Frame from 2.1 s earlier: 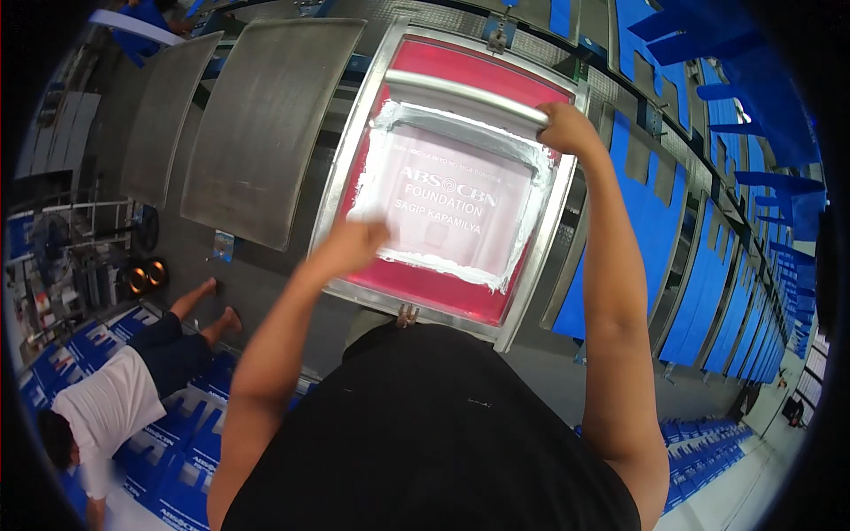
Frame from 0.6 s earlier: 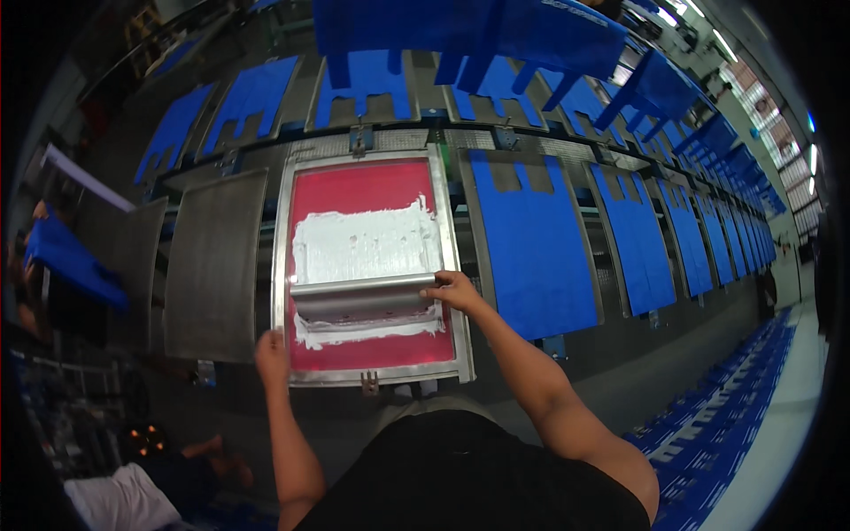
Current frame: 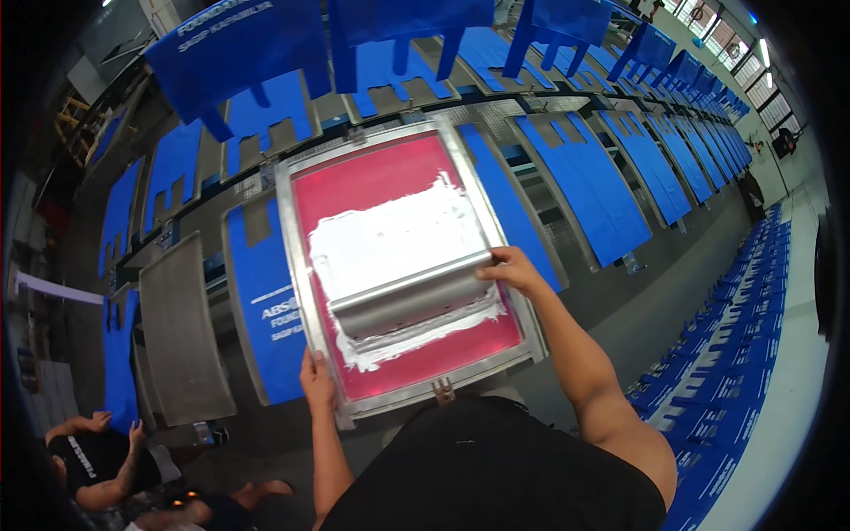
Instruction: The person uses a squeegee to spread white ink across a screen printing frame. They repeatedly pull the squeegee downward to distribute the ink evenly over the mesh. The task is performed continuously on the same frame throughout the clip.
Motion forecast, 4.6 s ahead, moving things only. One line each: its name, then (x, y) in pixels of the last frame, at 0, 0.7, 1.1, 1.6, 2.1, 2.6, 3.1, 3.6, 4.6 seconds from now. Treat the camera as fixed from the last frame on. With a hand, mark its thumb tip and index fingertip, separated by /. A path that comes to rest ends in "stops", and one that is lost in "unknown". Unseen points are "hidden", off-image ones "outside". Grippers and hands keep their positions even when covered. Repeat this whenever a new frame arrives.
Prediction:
red screen printing frame with aluminum border: (401, 263) (474, 241) (482, 252) (487, 238) stops
metal squeegee: (412, 295) (490, 258) (491, 257) (530, 292) (509, 242) (541, 305) (492, 205) (486, 203) (533, 298)
left hand: (317, 352)/(311, 344) (407, 318)/(390, 314) (406, 310)/(393, 308) (492, 315)/(484, 293) (468, 268)/(467, 249) (498, 341)/(495, 319) (460, 224)/(442, 214) (450, 220)/(439, 212) (487, 325)/(491, 309)
right hand: (480, 276)/(478, 265) (543, 235)/(539, 227) (548, 236)/(542, 228) (580, 275)/(566, 265) (551, 229)/(540, 222) (589, 285)/(576, 280) (544, 194)/(529, 187) (534, 194)/(520, 188) (579, 280)/(563, 272)

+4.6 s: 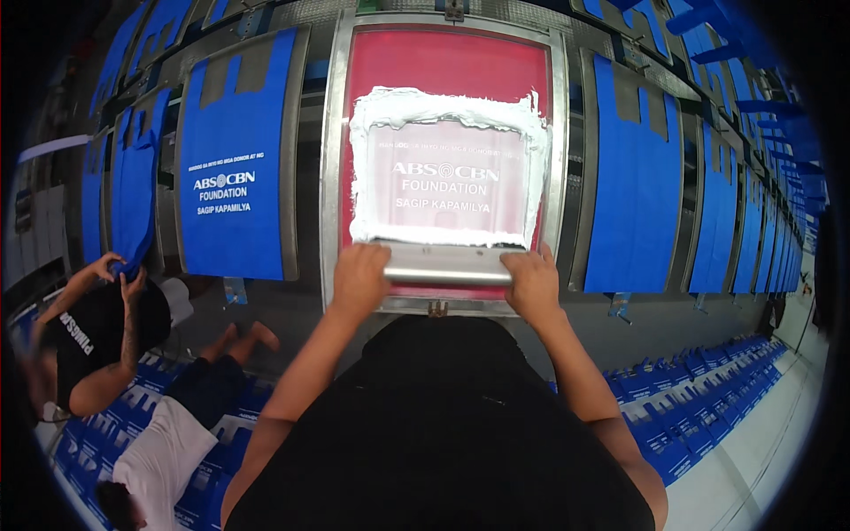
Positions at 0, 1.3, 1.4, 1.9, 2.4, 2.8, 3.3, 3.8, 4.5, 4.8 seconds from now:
red screen printing frame with aluminum border: (446, 166) (443, 165) (449, 161) (442, 166) (445, 171) (466, 174) (452, 171) (459, 186) (456, 174) (456, 174)
metal squeegee: (446, 265) (428, 156) (425, 237) (450, 230) (453, 206) (476, 218) (460, 203) (464, 208) (463, 193) (453, 192)
left hand: (378, 270)/(386, 256) (448, 323)/(443, 338) (449, 323)/(446, 339) (441, 309)/(427, 323) (322, 230)/(315, 216) (345, 224)/(341, 210) (334, 221)/(330, 208) (338, 218)/(337, 206) (397, 193)/(392, 182) (392, 205)/(397, 183)
right hand: (519, 274)/(505, 254) (504, 176)/(482, 152) (500, 252)/(478, 229) (531, 248)/(532, 226) (533, 216)/(536, 213) (550, 237)/(553, 226) (537, 219)/(542, 204) (540, 226)/(543, 212) (542, 204)/(534, 191) (523, 204)/(513, 189)

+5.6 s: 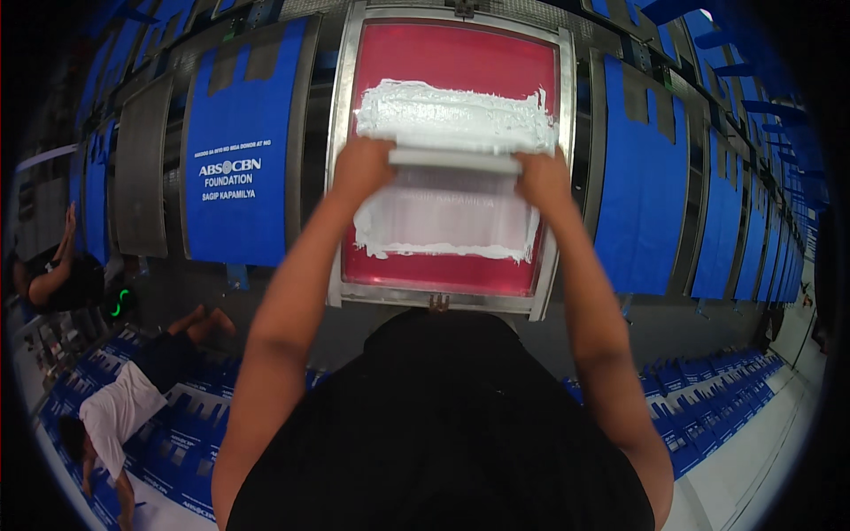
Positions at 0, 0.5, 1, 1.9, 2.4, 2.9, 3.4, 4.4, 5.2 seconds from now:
red screen printing frame with aluminum border: (452, 162) (452, 162) (452, 162) (452, 162) (448, 161) (451, 162) (449, 155) (575, 190) (593, 201)
metal squeegee: (454, 161) (449, 250) (451, 266) (459, 126) (448, 90) (434, 111) (435, 245) (587, 228) (604, 218)
left hand: (390, 166)/(389, 154) (379, 259)/(389, 241) (380, 271)/(390, 256) (405, 134)/(395, 114) (430, 315)/(413, 322) (449, 316)/(445, 332) (446, 301)/(432, 319) (475, 233)/(461, 215) (514, 219)/(495, 207)
right hand: (523, 180)/(514, 161) (519, 265)/(507, 245) (524, 281)/(507, 260) (532, 144)/(517, 125) (532, 104)/(512, 86) (508, 133)/(486, 108) (510, 259)/(506, 235) (642, 250)/(642, 235) (654, 235)/(651, 222)

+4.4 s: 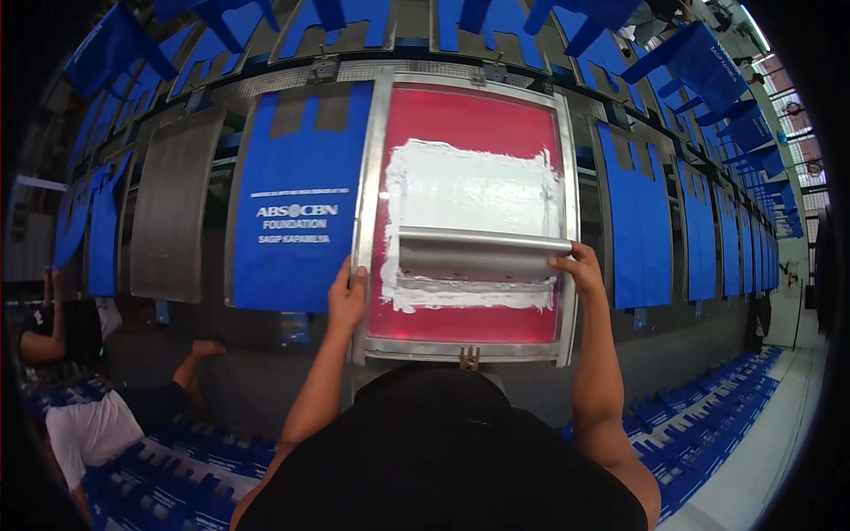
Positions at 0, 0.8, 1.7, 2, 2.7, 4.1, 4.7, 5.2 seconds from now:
red screen printing frame with aluminum border: (470, 220) (501, 232) (507, 216) (507, 216) (507, 216) (507, 216) (507, 216) (489, 220)
metal squeegee: (483, 254) (510, 244) (524, 214) (512, 241) (512, 248) (515, 181) (515, 178) (496, 156)
left hand: (361, 268)/(354, 256) (402, 254)/(389, 248) (468, 217)/(474, 197) (460, 254)/(468, 231) (457, 255)/(460, 244) (472, 194)/(463, 183) (476, 182)/(465, 169) (504, 352)/(497, 359)
right hand: (551, 264)/(550, 249) (572, 251)/(570, 239) (578, 222)/(569, 211) (564, 254)/(556, 240) (562, 257)/(553, 242) (566, 210)/(554, 197) (568, 191)/(553, 178) (558, 170)/(541, 154)

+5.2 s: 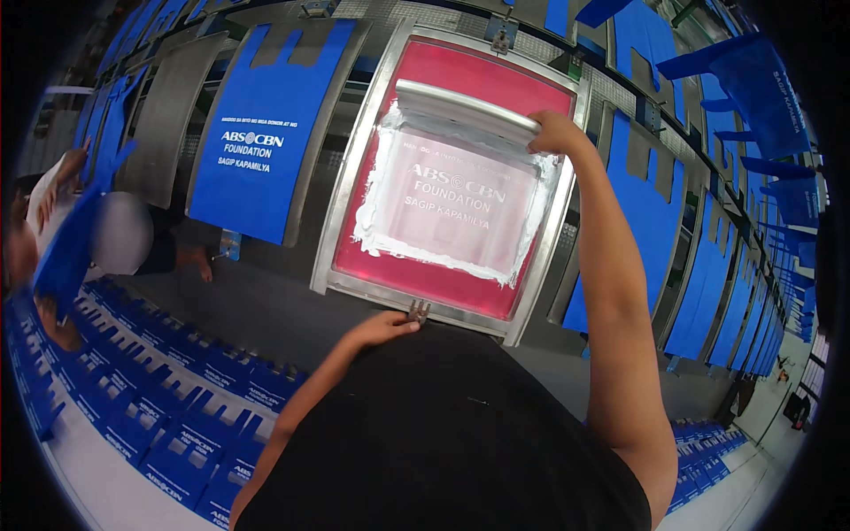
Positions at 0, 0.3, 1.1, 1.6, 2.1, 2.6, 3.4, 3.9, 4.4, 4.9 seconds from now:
red screen printing frame with aluminum border: (454, 181) (462, 180) (463, 187) (466, 193) (604, 250) (608, 248) stops
metal squeegee: (467, 113) (463, 111) (449, 232) (462, 219) (605, 283) (612, 268) (607, 321) (615, 254) (605, 318) (635, 218)
left hand: (417, 322)/(414, 327) (427, 324)/(421, 337) (417, 305)/(396, 309) (336, 216)/(336, 208) (523, 270)/(511, 256) (538, 259)/(521, 246) (574, 317)/(579, 304) (580, 251)/(589, 236) (567, 322)/(575, 308) (604, 216)/(600, 199)
right hand: (538, 144)/(526, 122) (519, 133)/(507, 110) (518, 264)/(525, 248) (536, 245)/(539, 240) (648, 307)/(648, 296) (653, 290)/(652, 278) (637, 338)/(636, 323) (643, 276)/(642, 262) (635, 336)/(633, 321) (663, 243)/(658, 231)

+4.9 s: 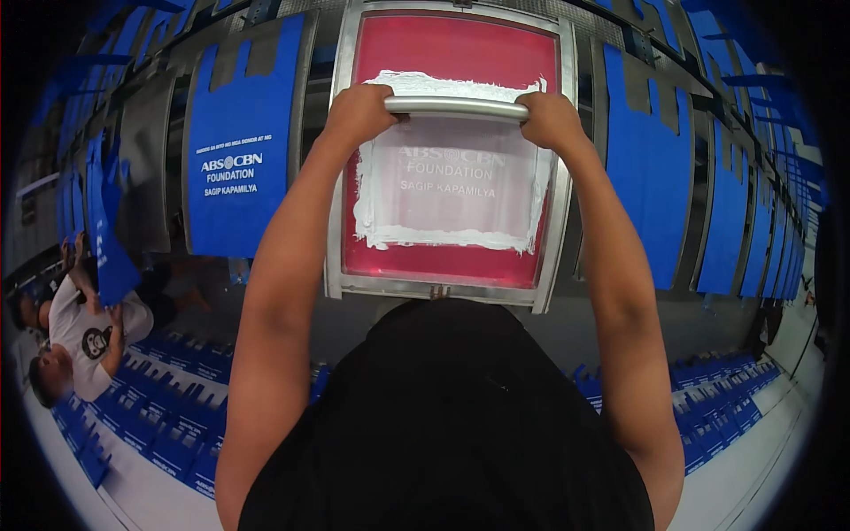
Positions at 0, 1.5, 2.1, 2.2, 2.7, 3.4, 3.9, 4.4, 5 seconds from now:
red screen printing frame with aluminum border: (452, 154) (452, 154) (452, 154) (452, 154) (453, 151) (443, 159) (447, 157) (469, 155) (462, 156)
metal squeegee: (457, 108) (450, 252) (449, 74) (449, 81) (432, 97) (457, 219) (462, 189) (474, 196) (467, 187)
left hand: (396, 124)/(388, 107) (384, 258)/(392, 243) (382, 168)/(371, 160) (415, 288)/(403, 284) (451, 313)/(447, 327) (444, 301)/(427, 311) (328, 218)/(319, 206) (346, 209)/(344, 197) (344, 206)/(341, 196)
right hand: (531, 126)/(521, 112) (521, 267)/(510, 245) (544, 91)/(525, 74) (532, 98)/(517, 79) (505, 115)/(484, 94) (531, 238)/(535, 219) (534, 203)/(536, 188) (541, 216)/(544, 198) (532, 204)/(539, 187)

